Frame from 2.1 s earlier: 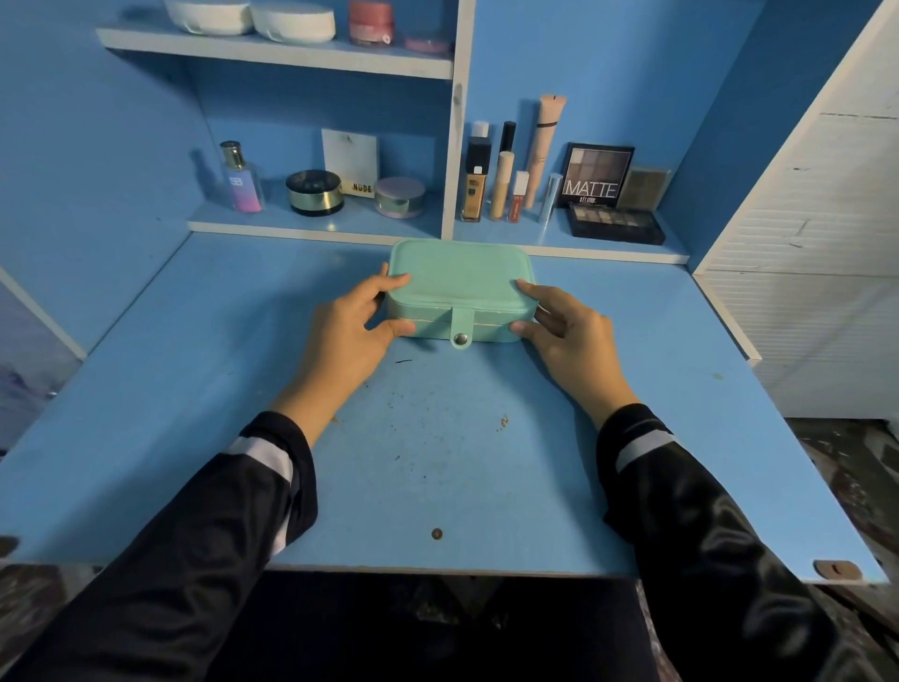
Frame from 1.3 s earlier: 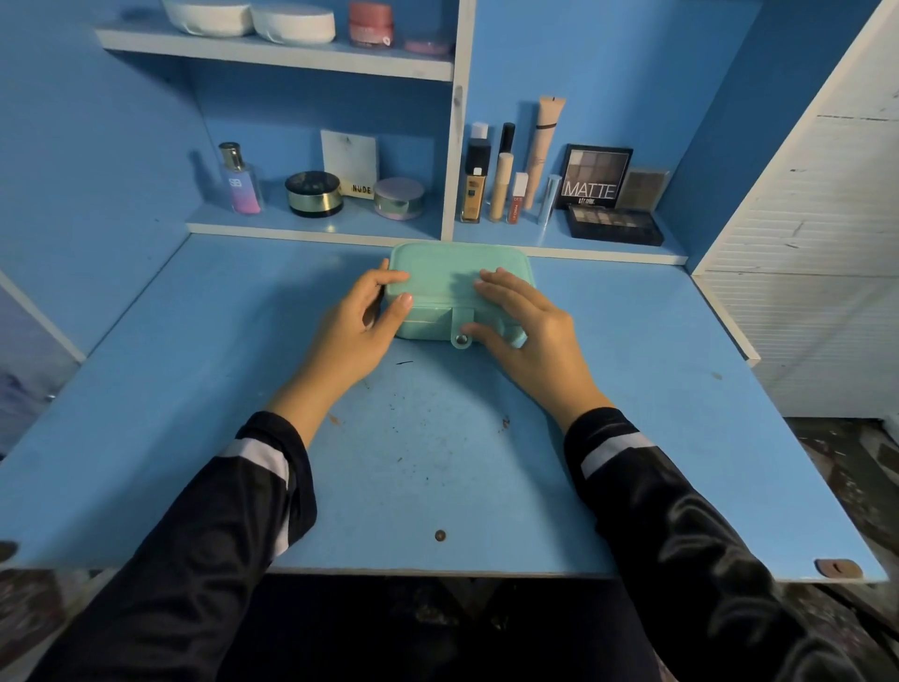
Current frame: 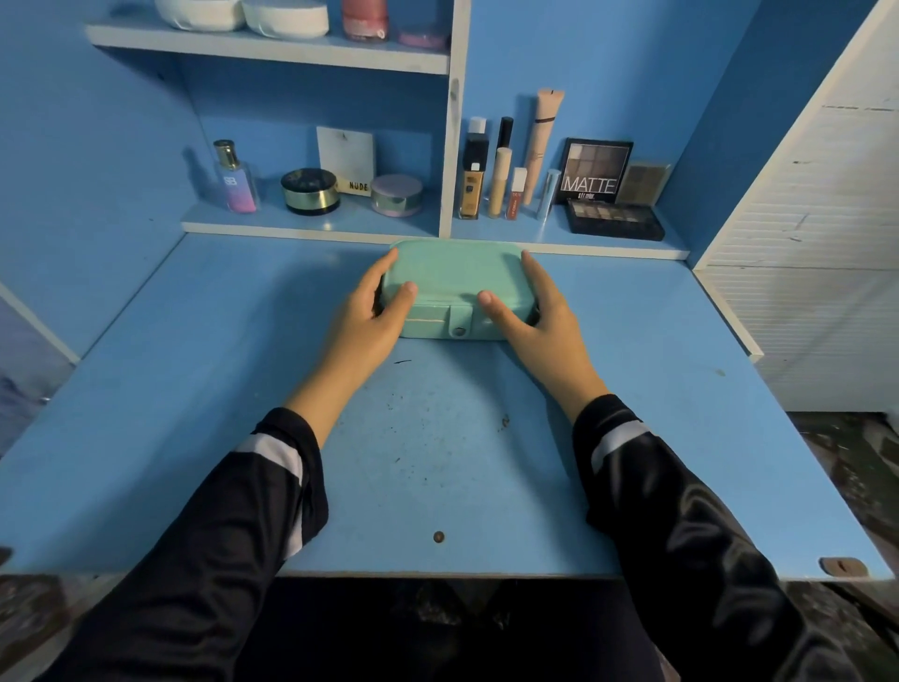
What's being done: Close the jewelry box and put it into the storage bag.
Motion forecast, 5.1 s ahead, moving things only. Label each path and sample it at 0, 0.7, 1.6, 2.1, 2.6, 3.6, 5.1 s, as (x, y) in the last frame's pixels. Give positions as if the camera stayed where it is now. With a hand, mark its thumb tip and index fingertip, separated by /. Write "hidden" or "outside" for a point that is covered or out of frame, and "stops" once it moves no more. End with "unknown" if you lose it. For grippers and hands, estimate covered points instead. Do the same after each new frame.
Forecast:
mint green jewelry box: (458, 287) (575, 286) (664, 281) stops
tan zippered tote bag: hidden hidden hidden outside outside outside (369, 107)
left hand: (413, 283)/(399, 250) (543, 282)/(520, 250) (565, 209)/(558, 186) outside outside outside (235, 155)/(125, 7)
right hand: (483, 295)/(519, 254) (603, 286)/(608, 260) (682, 212)/(689, 192) outside outside outside (498, 147)/(583, 0)

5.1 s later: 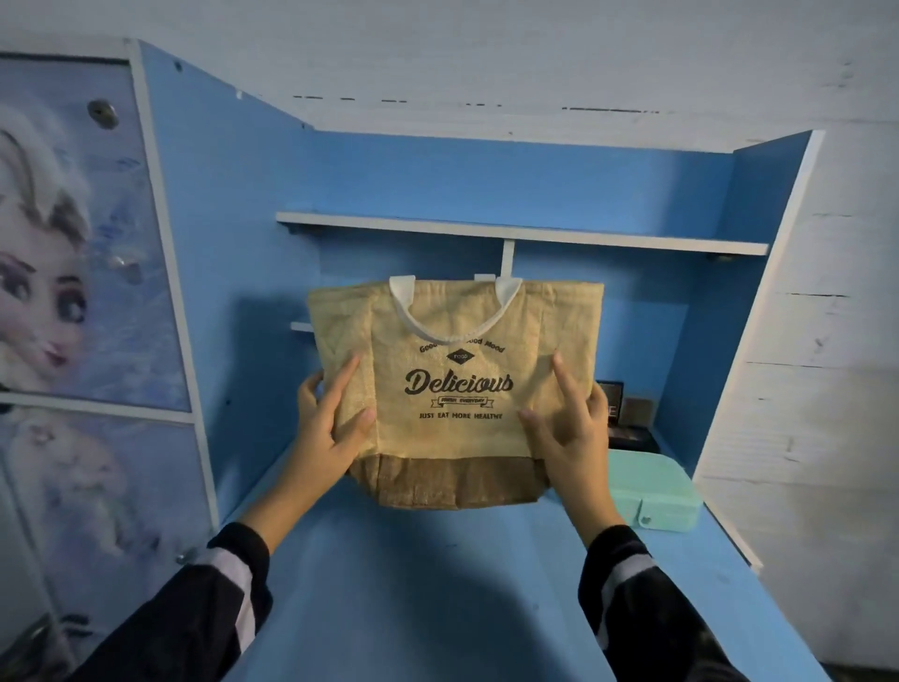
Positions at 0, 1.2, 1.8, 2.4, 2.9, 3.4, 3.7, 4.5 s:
tan zippered tote bag: (454, 392) (448, 478) (464, 463) (451, 476) (470, 481) (475, 496) (480, 500) (483, 499)
left hand: (377, 407)/(355, 354) (352, 369)/(352, 353) (358, 450)/(362, 422) (365, 497)/(361, 441) (373, 513)/(370, 453) (371, 527)/(372, 457) (366, 532)/(374, 463) (359, 527)/(379, 467)
right hand: (520, 409)/(556, 356) (544, 393)/(551, 368) (574, 452)/(566, 438) (566, 474)/(569, 448) (392, 489)/(387, 465) (391, 501)/(374, 475) (383, 506)/(371, 488) (389, 504)/(370, 493)

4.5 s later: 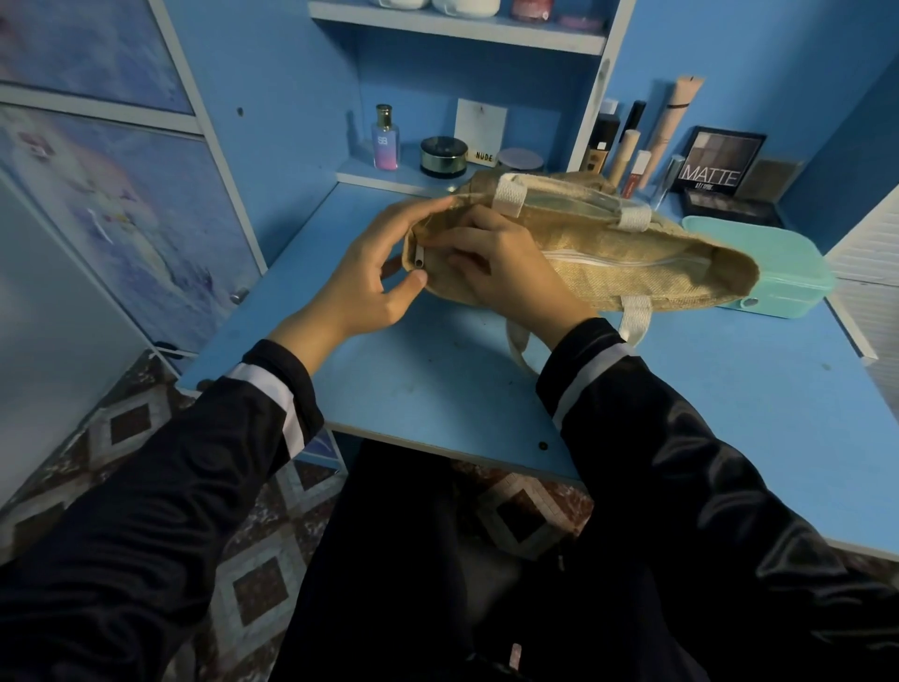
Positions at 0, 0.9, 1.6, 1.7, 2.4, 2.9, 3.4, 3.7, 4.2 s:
left hand: (419, 273)/(442, 204) (417, 276)/(449, 210) (418, 276)/(450, 208) (416, 278)/(450, 207) (423, 275)/(449, 210) (416, 281)/(450, 214) (455, 257)/(493, 209) (486, 229)/(505, 210) (504, 209)/(532, 209)
right hand: (454, 250)/(430, 238) (451, 261)/(436, 242) (431, 268)/(434, 247) (426, 273)/(434, 249) (453, 252)/(437, 241) (507, 266)/(481, 264) (544, 261)/(528, 254) (537, 260)/(525, 251) (519, 264)/(513, 252)

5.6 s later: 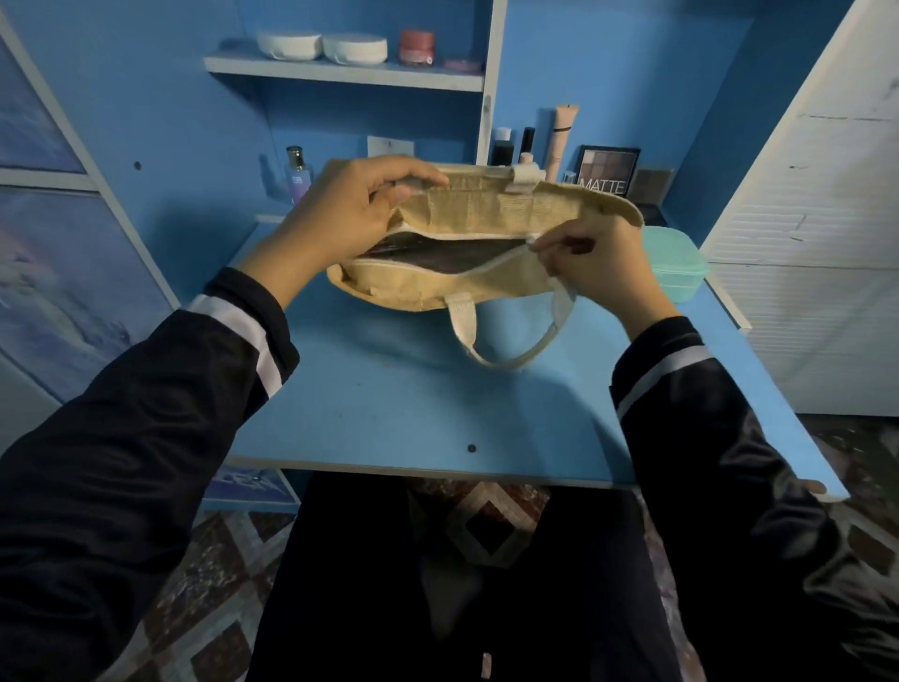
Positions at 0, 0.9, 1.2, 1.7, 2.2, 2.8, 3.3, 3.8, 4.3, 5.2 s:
mint green jewelry box: (671, 263) (671, 263) (671, 263) (671, 263) (671, 263) (671, 263) (651, 260) (653, 268) (652, 269) (720, 303)
tan zippered tote bag: (471, 239) (481, 253) (485, 272) (480, 279) (473, 266) (486, 281) (500, 283) stops
left hand: (407, 189)/(446, 178) (437, 203)/(477, 193) (468, 241)/(496, 225) (501, 256)/(549, 243) (461, 194)/(510, 160) (501, 223)/(551, 187) (510, 227)/(556, 195) (515, 237)/(560, 204) (517, 231)/(566, 195) (517, 229)/(557, 198)
right hand: (559, 251)/(535, 246) (584, 244)/(568, 236) (552, 274)/(551, 265) (492, 317)/(506, 273) (498, 339)/(505, 292) (583, 293)/(582, 276) (655, 277)/(678, 251) (645, 292)/(683, 246) (636, 298)/(677, 260) (722, 330)/(772, 304)

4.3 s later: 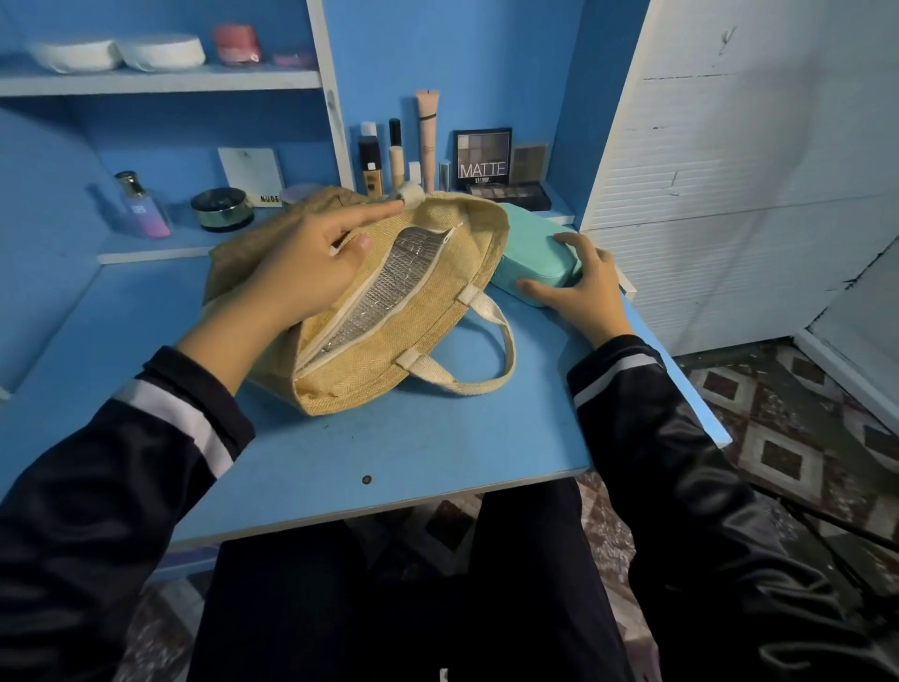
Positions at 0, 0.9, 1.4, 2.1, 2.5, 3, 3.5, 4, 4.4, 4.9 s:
mint green jewelry box: (531, 252) (600, 290) (539, 317) (360, 300) (354, 308) (346, 308) (335, 292) stops
tan zippered tote bag: (368, 298) (366, 299) (370, 296) (354, 293) (349, 299) (349, 301) (333, 295) stops
left hand: (371, 239)/(409, 195) (369, 238)/(403, 198) (377, 231)/(414, 187) (345, 220)/(391, 190) (344, 227)/(385, 197) (351, 230)/(389, 199) (334, 232)/(377, 198) (332, 238)/(378, 209) (326, 228)/(367, 196) (331, 240)/(372, 212)
right hand: (521, 283)/(553, 238) (595, 306)/(636, 271) (546, 331)/(578, 280) (388, 324)/(408, 269) (393, 333)/(407, 269) (395, 334)/(410, 271) (392, 295)/(389, 255) (389, 272)/(395, 240) (391, 282)/(399, 249) (387, 279)/(396, 249)

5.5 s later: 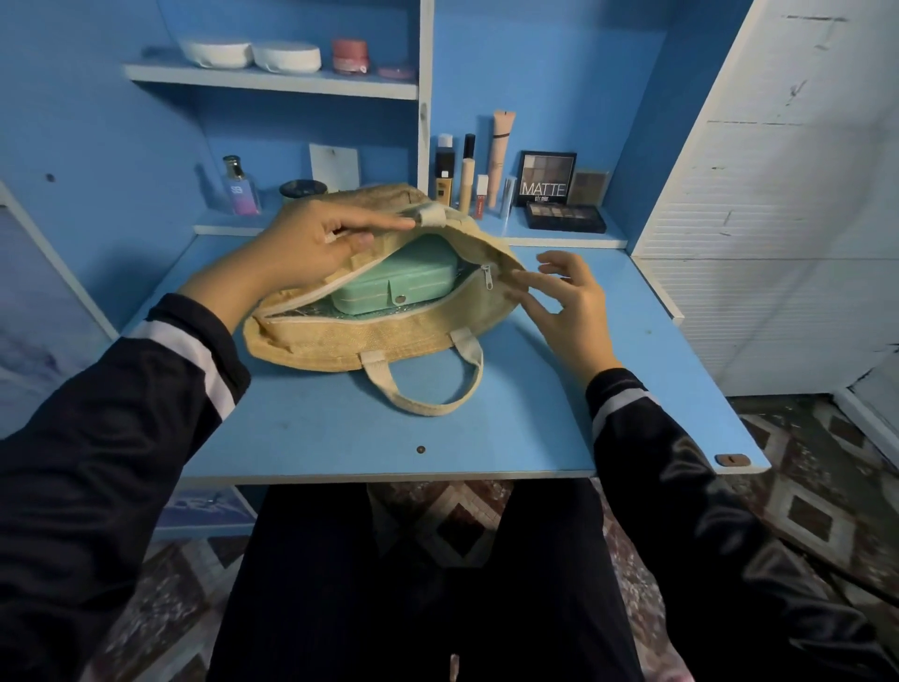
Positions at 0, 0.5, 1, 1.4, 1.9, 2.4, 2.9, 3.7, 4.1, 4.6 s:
tan zippered tote bag: (384, 281) (361, 278) (341, 274) (339, 274) (333, 274) stops
left hand: (373, 238)/(410, 216) (355, 251)/(379, 226) (438, 281)/(440, 261) (456, 273)/(447, 256) (444, 288)/(446, 260) (435, 288)/(439, 280) (435, 295)/(439, 290) (434, 301)/(428, 288) (422, 289)/(414, 294) (425, 292)/(431, 282)
right hand: (519, 290)/(518, 276) (495, 282)/(486, 257) (484, 281)/(476, 258) (484, 285)/(476, 258) (476, 286)/(470, 255) (461, 293)/(457, 263) (447, 308)/(448, 275) (454, 298)/(451, 283) (456, 296)/(453, 279) (443, 305)/(448, 272)

